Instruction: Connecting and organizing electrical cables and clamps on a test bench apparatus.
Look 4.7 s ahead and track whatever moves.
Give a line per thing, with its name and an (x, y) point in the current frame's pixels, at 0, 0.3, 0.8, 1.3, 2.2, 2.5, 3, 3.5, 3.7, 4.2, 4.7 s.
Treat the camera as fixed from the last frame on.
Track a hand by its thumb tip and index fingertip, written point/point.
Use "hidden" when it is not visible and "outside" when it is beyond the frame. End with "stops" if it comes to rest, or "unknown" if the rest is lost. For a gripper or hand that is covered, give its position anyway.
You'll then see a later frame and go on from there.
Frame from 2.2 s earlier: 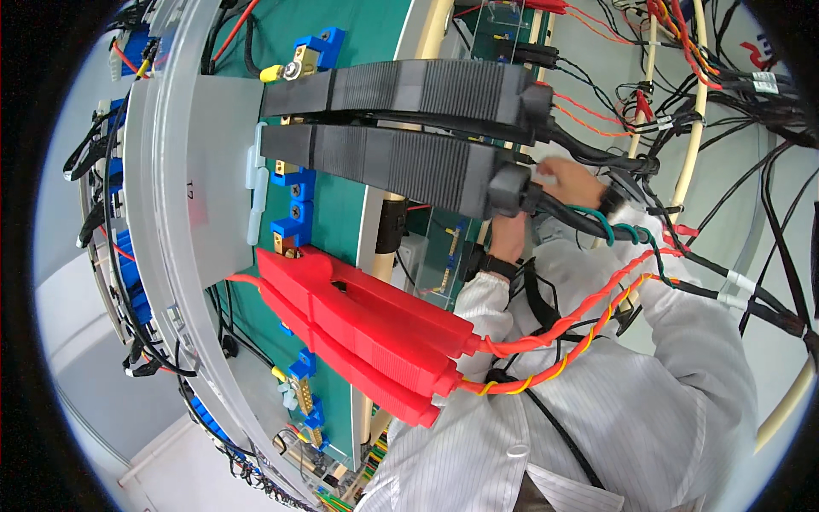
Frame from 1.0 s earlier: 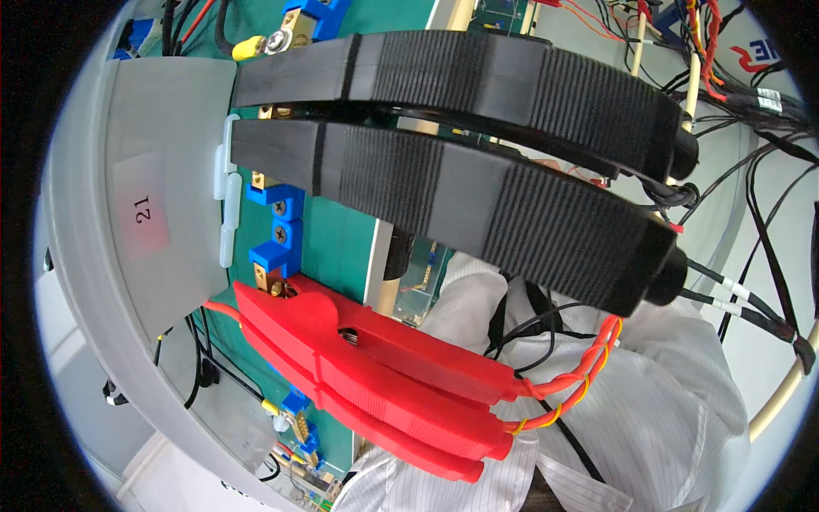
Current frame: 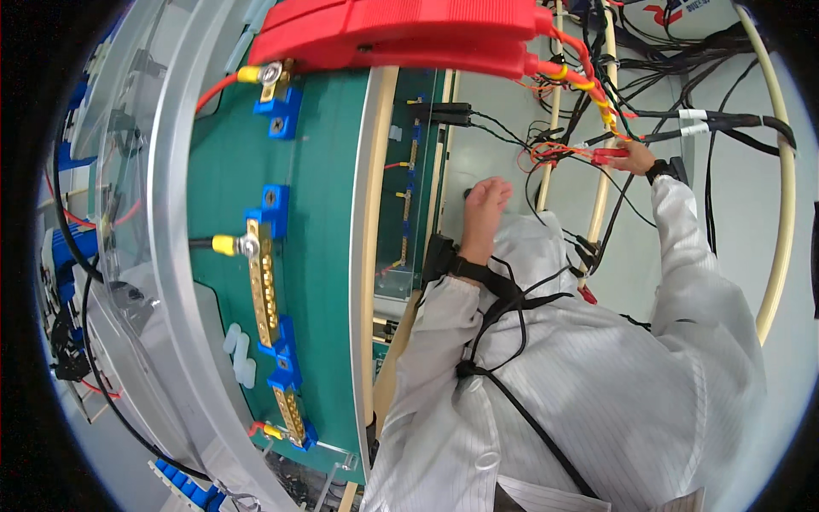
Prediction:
small red alligator clamp: (609, 152) (609, 152) (579, 138) (490, 182) (430, 149) (430, 151) (443, 152) stops
small red alligator clamp: (608, 160) (609, 161) (576, 153) (483, 201) (465, 204) (459, 198) (456, 170) (449, 175) (447, 177) (440, 182) (440, 182)
left hand: (494, 183)/(501, 181) (498, 195)/(504, 195) (520, 195)/(506, 170) (492, 194)/(491, 188) (475, 204)/(478, 202) (464, 196)/(469, 191) (473, 179)/(487, 181) (451, 161)/(467, 164) (448, 166)/(459, 167) (557, 269)/(552, 246) (539, 479)/(553, 473)
right hand: (611, 166)/(618, 146) (616, 183)/(621, 150) (588, 158)/(595, 140) (500, 210)/(484, 180) (445, 158)/(455, 152) (443, 162)/(455, 147) (482, 174)/(481, 190) (464, 163)/(461, 170) (458, 167)/(455, 173) (534, 115)/(530, 127) (529, 412)/(533, 400)

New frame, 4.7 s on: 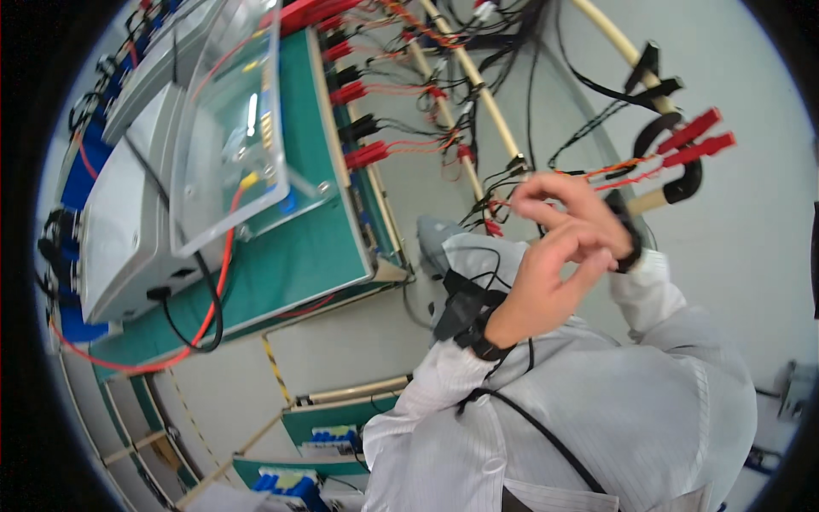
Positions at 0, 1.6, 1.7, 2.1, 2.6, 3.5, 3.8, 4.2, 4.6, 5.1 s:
large black alligator clamp: hidden (420, 40) (423, 24) (331, 57) (305, 64) (302, 62) (302, 61) (341, 24) stops
large black alligator clamp: hidden (425, 119) (427, 133) (465, 148) (458, 128) (459, 123) (455, 96) (429, 33) (405, 28) (369, 33)
left hand: (599, 255)/(606, 242) (448, 120)/(413, 96) (446, 123)/(409, 101) (457, 142)/(455, 126) (441, 127)/(443, 117) (432, 121)/(439, 109) (426, 102)/(435, 89) (398, 43)/(430, 66) (406, 43)/(426, 52) (364, 30)/(428, 58)
right hand: (526, 208)/(522, 201) (455, 67)/(465, 92) (448, 54)/(468, 88) (362, 77)/(388, 58) (329, 80)/(352, 60) (327, 79)/(347, 61) (327, 86)/(339, 51) (435, 14)/(465, 76) outside/(455, 72) (398, 13)/(450, 50)

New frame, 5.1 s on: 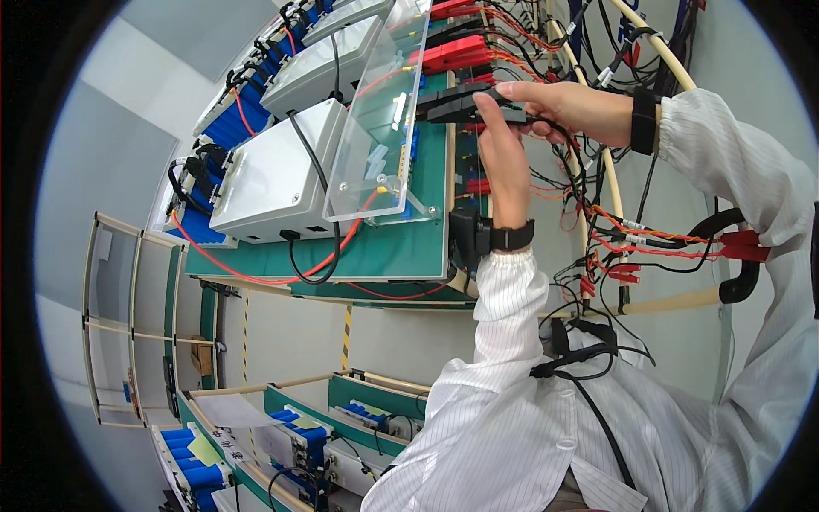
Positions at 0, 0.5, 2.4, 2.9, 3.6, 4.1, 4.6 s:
large black alligator clamp: (471, 110) (454, 112) stops
large red alligator clamp: (741, 239) (741, 239) (772, 233) (779, 237) (679, 95) (526, 130) (514, 124)
large red alligator clamp: (743, 253) (743, 253) (774, 251) (778, 252) (632, 83) (503, 134) (523, 177)
left hand: (476, 98)/(530, 125) (456, 90)/(501, 104) (757, 261)/(768, 223) (772, 268)/(779, 225) (666, 113)/(646, 55) (554, 138)/(493, 95) (521, 189)/(510, 159)
right hand: (502, 87)/(544, 122) (475, 91)/(493, 122) (774, 146)/(775, 150) unknown

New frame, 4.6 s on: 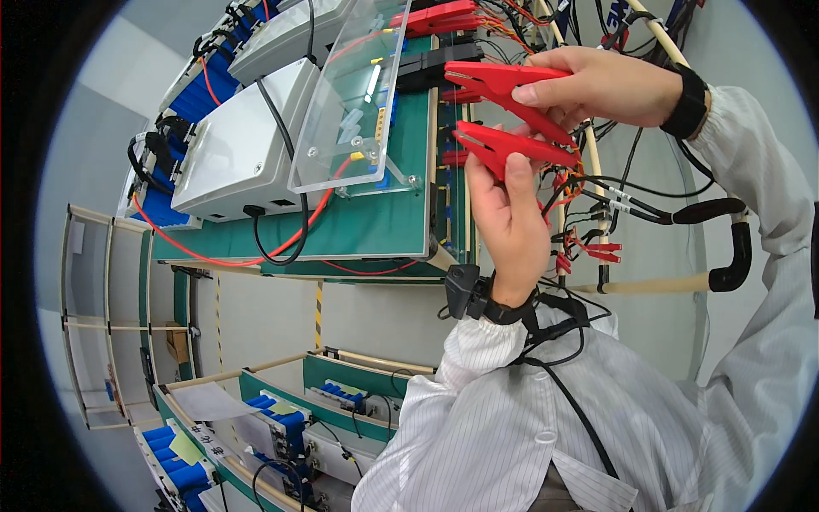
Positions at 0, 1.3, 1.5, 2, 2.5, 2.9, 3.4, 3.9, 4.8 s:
large red alligator clamp: (509, 90) (436, 115) stops
large red alligator clamp: (512, 148) (507, 193) (493, 158) (459, 140) (440, 138) (437, 140) (428, 139) (441, 137) (441, 137)
left hand: (514, 160)/(501, 128) (499, 177)/(509, 167) (488, 140)/(494, 123) (464, 139)/(512, 158) (457, 123)/(490, 130) (456, 128)/(498, 133) (455, 153)/(488, 155) (446, 282)/(425, 272) (454, 258)/(446, 247)
right hand: (524, 102)/(519, 105) (496, 132)/(526, 102) (551, 158)/(567, 203) (506, 126)/(535, 182) (488, 127)/(519, 173) (486, 129)/(515, 176) (461, 128)/(512, 171) (623, 284)/(620, 268) (567, 344)/(573, 346)

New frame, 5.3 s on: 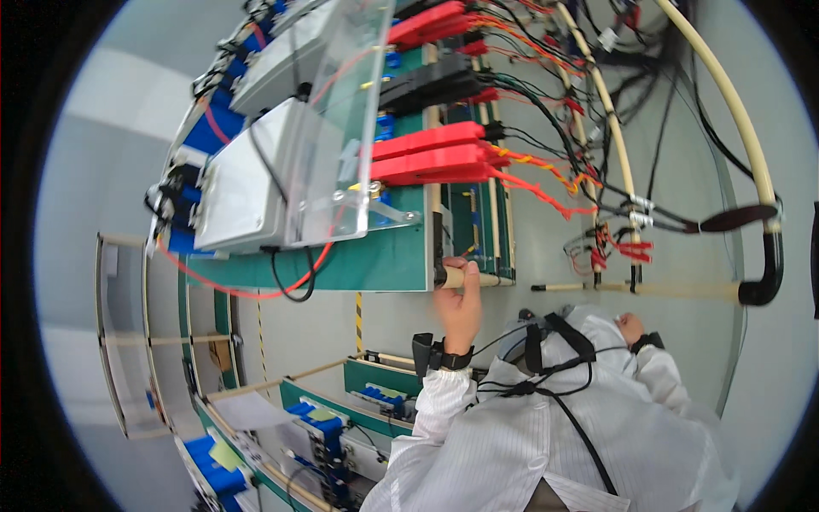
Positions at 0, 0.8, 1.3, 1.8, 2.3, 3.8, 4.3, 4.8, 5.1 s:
left hand: (472, 267)/(461, 264) (446, 250)/(443, 261) (525, 279)/(524, 281) (484, 137)/(494, 140) (488, 133)/(493, 135) (436, 246)/(437, 257) stops
right hand: (615, 321)/(619, 323) (637, 303)/(638, 310) (629, 318)/(630, 325) (652, 351)/(649, 356) (638, 351)/(635, 356) (640, 319)/(642, 324) stops

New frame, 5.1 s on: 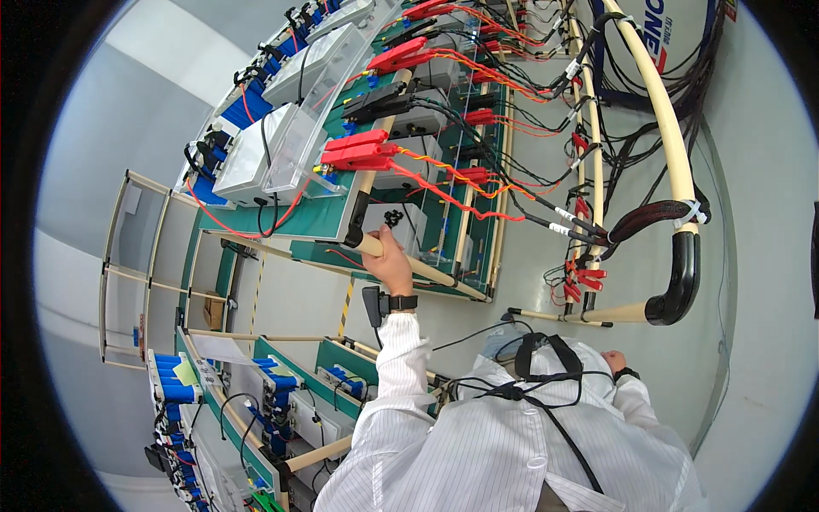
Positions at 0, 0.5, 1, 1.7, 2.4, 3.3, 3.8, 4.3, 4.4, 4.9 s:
left hand: (384, 228)/(384, 237) (384, 228)/(384, 237) (384, 227)/(383, 236) (383, 228)/(386, 236) (384, 227)/(384, 237) (384, 228)/(384, 238) (383, 228)/(384, 238) (384, 213)/(387, 223) (376, 227)/(378, 236) (367, 239)/(370, 248)
right hand: (600, 353)/(603, 359) (599, 353)/(602, 358) (598, 352)/(601, 358) (597, 352)/(601, 358) (598, 351)/(601, 357) (598, 350)/(601, 356) (597, 350)/(601, 357) (584, 353)/(587, 354) (577, 353)/(578, 357) (582, 354)/(585, 357)

